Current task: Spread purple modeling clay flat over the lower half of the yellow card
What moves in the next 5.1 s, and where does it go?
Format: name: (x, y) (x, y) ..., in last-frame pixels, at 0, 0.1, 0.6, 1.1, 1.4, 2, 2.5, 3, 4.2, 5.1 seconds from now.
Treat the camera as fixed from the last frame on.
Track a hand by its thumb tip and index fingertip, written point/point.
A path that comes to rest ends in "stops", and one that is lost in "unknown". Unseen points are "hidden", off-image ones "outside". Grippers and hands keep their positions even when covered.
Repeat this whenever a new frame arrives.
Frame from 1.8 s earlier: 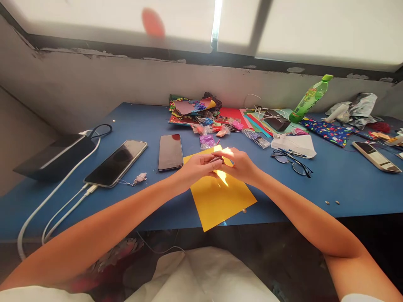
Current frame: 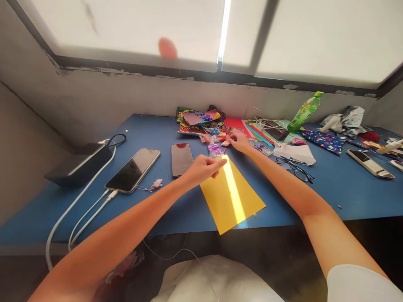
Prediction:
small clear plastic bag with peach clay: (226, 142) (226, 143) (220, 152) (222, 152) (223, 152) (223, 155) (221, 155) (222, 157) (229, 158) (222, 151)
left hand: (228, 160)/(214, 178) (224, 159)/(215, 172) (216, 157)/(213, 161) (225, 156)/(215, 165) (228, 152)/(219, 166) (221, 154)/(218, 166) (216, 157)/(212, 166) (217, 157)/(218, 170) (231, 158)/(223, 170) (225, 149)/(217, 161)
right hand: (224, 136)/(226, 132) (224, 137)/(225, 133) (228, 147)/(221, 150) (227, 156)/(218, 151) (226, 158)/(218, 153) (230, 159)/(219, 155) (224, 159)/(220, 158) (222, 160)/(221, 157) (227, 163)/(230, 159) (234, 150)/(228, 152)

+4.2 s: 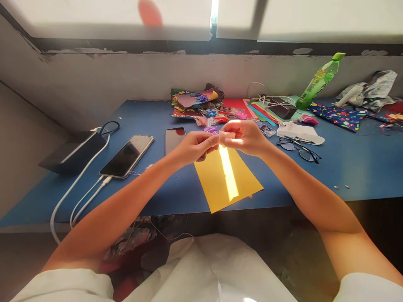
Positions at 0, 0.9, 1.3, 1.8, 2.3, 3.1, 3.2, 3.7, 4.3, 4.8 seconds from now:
small clear plastic bag with peach clay: (221, 138) (213, 130) (210, 134) (216, 135) (214, 139) (229, 154) (229, 154) (219, 142) (212, 141) (219, 141)
left hand: (222, 137)/(214, 151) (215, 128)/(207, 142) (208, 134)/(203, 145) (212, 141)/(204, 148) (209, 144)/(207, 152) (227, 148)/(217, 165) (226, 148)/(219, 164) (220, 140)/(211, 154) (212, 141)/(209, 153) (212, 148)/(208, 155)
right hand: (217, 142)/(221, 139) (223, 126)/(219, 131) (213, 146)/(210, 131) (219, 130)/(216, 137) (211, 146)/(217, 143) (245, 114)/(249, 120) (238, 122)/(238, 121) (222, 123)/(221, 126) (212, 143)/(223, 145) (219, 132)/(231, 139)

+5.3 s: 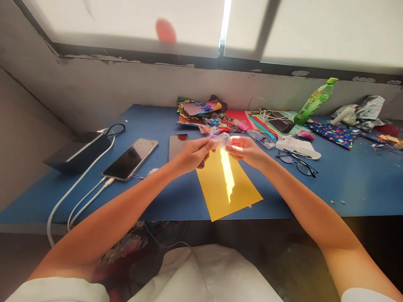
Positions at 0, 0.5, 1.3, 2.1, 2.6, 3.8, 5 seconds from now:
dull purple modeling clay: hidden hidden (204, 145) (211, 148) (209, 148) (216, 152) hidden
small clear plastic bag with peach clay: (221, 141) (238, 174) (239, 134) hidden hidden hidden hidden
left hand: (214, 140)/(212, 153) (204, 137)/(203, 144) (217, 151)/(210, 146) (213, 139)/(217, 143) (219, 141)/(215, 146) (224, 145)/(219, 150) unknown
right hand: (226, 144)/(229, 149) (243, 174)/(250, 170) (239, 137)/(235, 135) (223, 141)/(219, 127) (221, 153)/(221, 119) (225, 124)/(228, 118) (213, 114)/(215, 111)

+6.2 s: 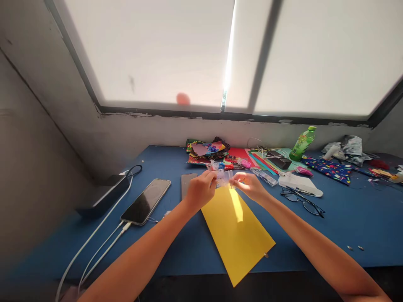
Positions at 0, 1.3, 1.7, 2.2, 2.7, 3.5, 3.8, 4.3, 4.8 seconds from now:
small clear plastic bag with purple traces: (224, 177) (226, 179) (227, 179) (230, 182) (229, 183) (229, 189) stops
left hand: (213, 181)/(216, 180) (221, 185)/(217, 181) (219, 180)/(219, 177) (227, 182)/(218, 188) (225, 182)/(217, 189) (231, 190)/(221, 201) (231, 196)/(223, 204) (230, 189)/(221, 195) (230, 189)/(221, 197)
right hand: (228, 177)/(232, 186) (232, 181)/(232, 185) (231, 182)/(226, 179) (236, 179)/(232, 180) (231, 184)/(228, 190) (229, 193)/(231, 195) (229, 196)/(236, 195) (236, 184)/(234, 190) (229, 188)/(235, 193)

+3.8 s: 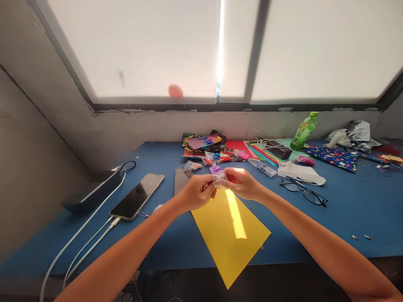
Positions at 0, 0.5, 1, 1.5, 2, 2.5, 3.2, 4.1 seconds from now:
small clear plastic bag with purple traces: (219, 180) (220, 174) (219, 177) (222, 175) (222, 178) (221, 179) (211, 165) (223, 169)
left hand: (221, 187)/(213, 195) (219, 179)/(210, 186) (220, 179)/(212, 188) (215, 181)/(207, 187) (225, 185)/(217, 192) (226, 182)/(214, 194) (217, 173)/(209, 181) (228, 153)/(228, 158)
right hand: (215, 185)/(227, 185) (223, 172)/(224, 180) (218, 177)/(226, 184) (222, 174)/(225, 182) (221, 179)/(216, 182) (218, 180)/(221, 185) (230, 166)/(231, 166) (243, 143)/(248, 160)

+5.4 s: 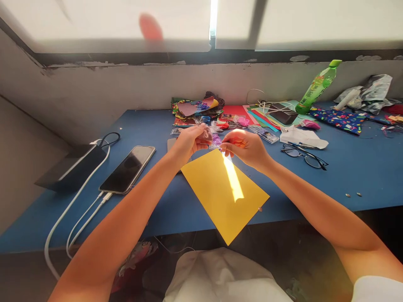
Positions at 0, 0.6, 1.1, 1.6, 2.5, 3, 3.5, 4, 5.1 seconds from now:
dull purple modeling clay: (205, 135) (211, 134) (212, 139) (216, 139) (223, 142) (228, 143) (225, 139) (225, 141) (224, 146)
left hand: (208, 126)/(208, 134) (211, 132)/(217, 136) (224, 136)/(216, 141) (218, 139)/(216, 144) (231, 138)/(227, 143) (230, 151)/(234, 150) (231, 141)/(228, 149) (222, 133)/(230, 141) (235, 144)/(232, 149)
right hand: (219, 146)/(224, 147) (224, 137)/(218, 137) (231, 131)/(238, 150) (224, 140)/(218, 140) (226, 144)/(224, 126) (223, 142)/(224, 140) (228, 135)/(221, 140) (219, 152)/(216, 128) (219, 152)/(212, 140)

